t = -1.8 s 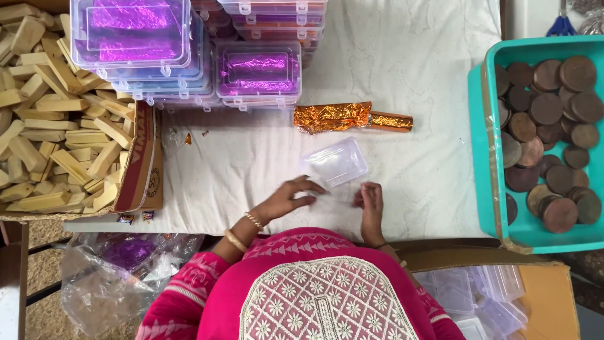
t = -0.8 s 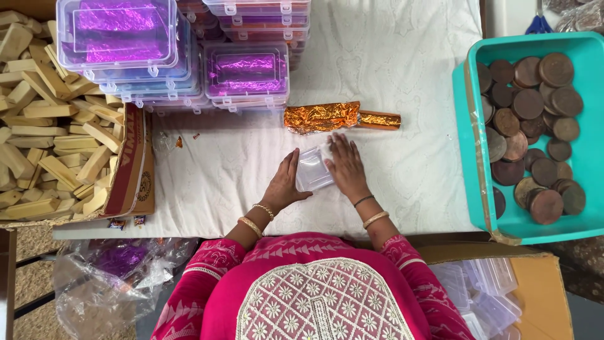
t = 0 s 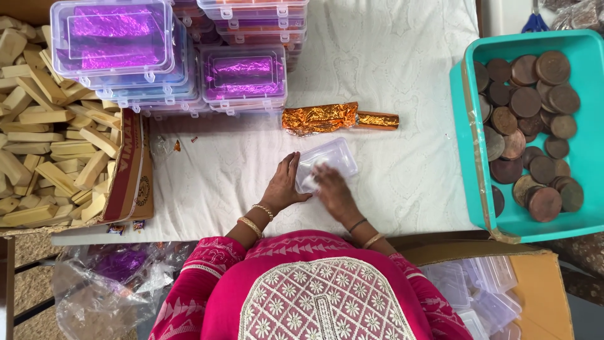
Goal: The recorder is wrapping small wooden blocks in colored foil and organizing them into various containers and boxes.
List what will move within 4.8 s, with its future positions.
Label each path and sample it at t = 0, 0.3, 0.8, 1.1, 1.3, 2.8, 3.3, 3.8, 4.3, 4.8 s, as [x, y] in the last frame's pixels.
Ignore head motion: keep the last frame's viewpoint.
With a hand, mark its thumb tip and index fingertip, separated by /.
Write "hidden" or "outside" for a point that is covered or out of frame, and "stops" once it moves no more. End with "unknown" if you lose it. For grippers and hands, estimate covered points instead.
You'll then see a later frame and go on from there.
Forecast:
clear plastic hinged box: [327, 164] [322, 166] [326, 174] [322, 180] [317, 182] [326, 180] [322, 182] [328, 181] [322, 182] [331, 184]
small white wiping cloth: [316, 172] [348, 163] [360, 166] [361, 176] [358, 188] [310, 179] [309, 182] [308, 184] [178, 142] [186, 141]
left hand: [311, 198]/[295, 152] [311, 199]/[298, 153] [309, 187]/[304, 166] [272, 153]/[289, 161] [283, 164]/[284, 159] [294, 167]/[296, 162] [292, 167]/[294, 162] [302, 197]/[299, 183] [185, 160]/[174, 143] [270, 163]/[274, 158]
right hand: [319, 185]/[316, 167] [343, 177]/[343, 159] [368, 169]/[361, 161] [359, 181]/[357, 174] [354, 193]/[356, 187] [308, 196]/[301, 184] [326, 198]/[329, 191] [314, 190]/[310, 183] [332, 209]/[332, 195] [347, 206]/[345, 203]

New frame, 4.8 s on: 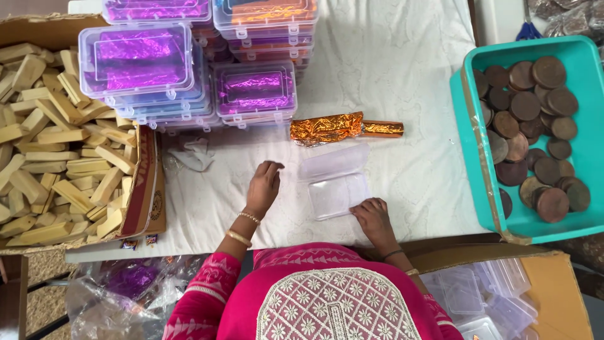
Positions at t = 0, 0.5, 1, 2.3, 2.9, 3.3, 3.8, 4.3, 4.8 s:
clear plastic hinged box: [338, 192] [363, 200] [364, 203] [336, 163] stops
larger orange foil-wrapped block: [327, 128] [333, 126] [332, 128] [329, 165] [334, 162] [332, 161] [332, 160] stops
left hand: [278, 174]/[282, 168] [333, 154]/[335, 127] [333, 138]/[334, 114] [328, 176]/[327, 158] [332, 168]/[333, 158] [336, 171]/[335, 154] [331, 165]/[334, 152] [334, 167]/[336, 149] [318, 172]/[317, 156]
right hand: [355, 214]/[353, 211] [376, 226]/[372, 221] [378, 229]/[374, 223] [354, 187]/[362, 178] [363, 179]/[365, 166] [359, 166]/[353, 151] [364, 162]/[357, 152] stops

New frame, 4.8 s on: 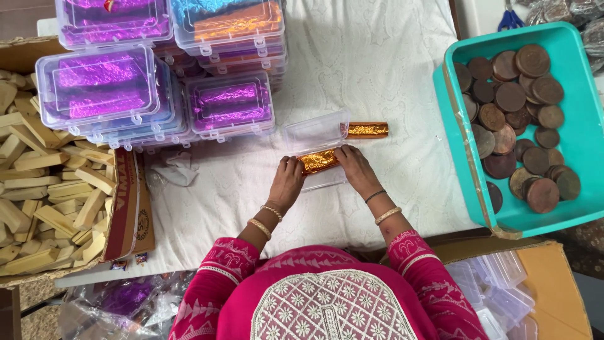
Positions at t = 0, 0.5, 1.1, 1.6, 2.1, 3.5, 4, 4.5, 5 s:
smaller orange foil-wrapped block: [365, 129] [365, 129] [365, 129] [365, 129] [365, 129] [326, 175] stops
left hand: [303, 176]/[300, 161] [298, 176]/[304, 166] [299, 174]/[306, 163] [300, 173]/[305, 168] [302, 177]/[305, 168] [323, 183]/[314, 167] [314, 186]/[313, 174] [316, 185]/[313, 177] [321, 191]/[320, 178]
right hand: [345, 160]/[337, 151] [347, 159]/[336, 152] [347, 161]/[337, 152] [349, 158]/[341, 144] [352, 158]/[352, 145] [338, 185]/[332, 166] [328, 190]/[325, 168] [335, 180]/[336, 166] [341, 177]/[335, 167]

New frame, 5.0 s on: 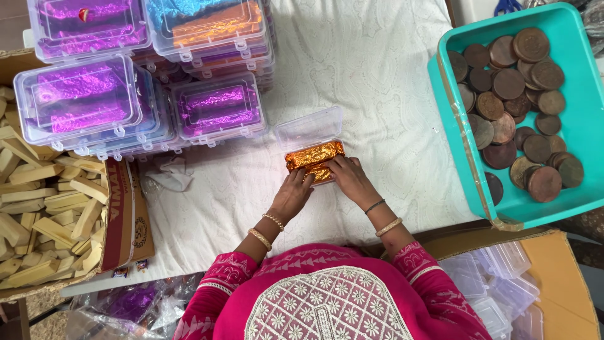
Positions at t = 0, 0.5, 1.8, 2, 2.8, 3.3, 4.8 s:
left hand: [313, 190]/[312, 177] [304, 184]/[301, 171] [306, 180]/[298, 168] [306, 181]/[298, 170] [296, 154]/[295, 134] [299, 150]/[303, 129] [304, 182]/[287, 158]
right hand: [332, 174]/[326, 165] [340, 165]/[342, 152] [339, 168]/[339, 150] [341, 169]/[340, 151] [345, 177]/[343, 169] [356, 173]/[356, 164] [343, 181]/[345, 163]

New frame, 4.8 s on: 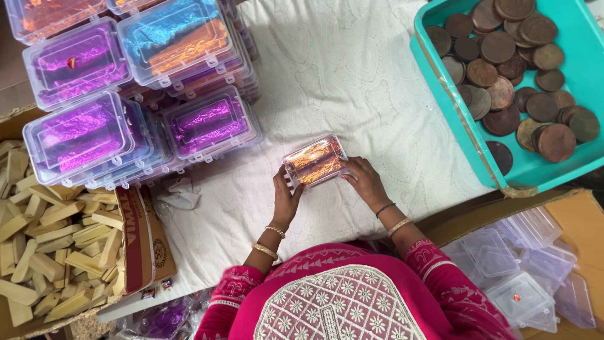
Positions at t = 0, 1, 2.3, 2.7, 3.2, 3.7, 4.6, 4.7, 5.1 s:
clear plastic hinged box: [315, 161] [305, 173] [191, 123] [189, 128] stops
small white wiping cloth: [178, 195] [178, 195] [178, 195] [178, 195] [178, 190] [214, 195] [295, 193] [301, 184] [304, 188]
larger orange foil-wrapped block: [311, 154] [304, 161] [186, 111] [183, 116] stops
smaller orange foil-wrapped block: [319, 171] [308, 185] [194, 134] [194, 140] stops
left hand: [303, 184]/[283, 163] [284, 202]/[268, 180] [193, 164]/[156, 160] [213, 196]/[195, 189] [204, 203]/[182, 193] [228, 218]/[208, 205] [148, 242]/[145, 235] [91, 252]/[88, 246] [87, 233]/[72, 227]
right hand: [341, 177]/[340, 159] [332, 194]/[332, 179] [226, 150]/[217, 125] [282, 178]/[277, 163] [318, 210]/[313, 206] [312, 208]/[308, 201] [289, 213]/[279, 200] [295, 216]/[290, 201] [300, 216]/[294, 202]

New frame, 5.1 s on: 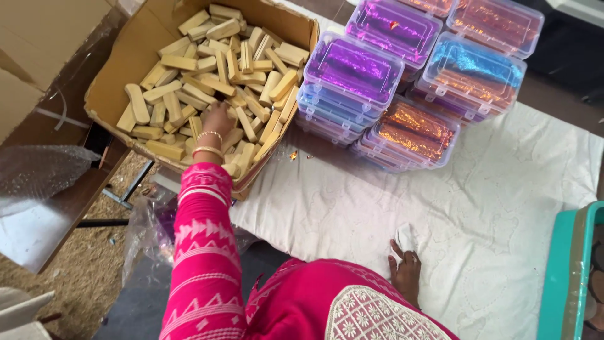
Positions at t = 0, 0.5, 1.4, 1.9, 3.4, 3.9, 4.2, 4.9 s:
small white wiping cloth: [405, 238] [401, 238] [404, 262] [442, 277] hidden [502, 254] [449, 228] [442, 261]
pale wooden block: hidden hidden [213, 93] [356, 191] [418, 225] [416, 234] [410, 234] [407, 254]
pale wooden block: hidden hidden hidden [341, 212] [426, 242] [457, 233] stops
left hand: [233, 115]/[228, 101] [208, 120]/[204, 122] [214, 114]/[199, 93] [355, 204]/[347, 182] [420, 236]/[415, 226] [416, 230]/[416, 231] [411, 244]/[414, 232] [408, 254]/[411, 246]
right hand: [390, 256]/[392, 241] [388, 255]/[390, 241] [383, 284]/[387, 266] [422, 275]/[427, 265] [429, 253]/[436, 243] [481, 245]/[474, 231] [422, 245]/[425, 229] [418, 253]/[414, 255]

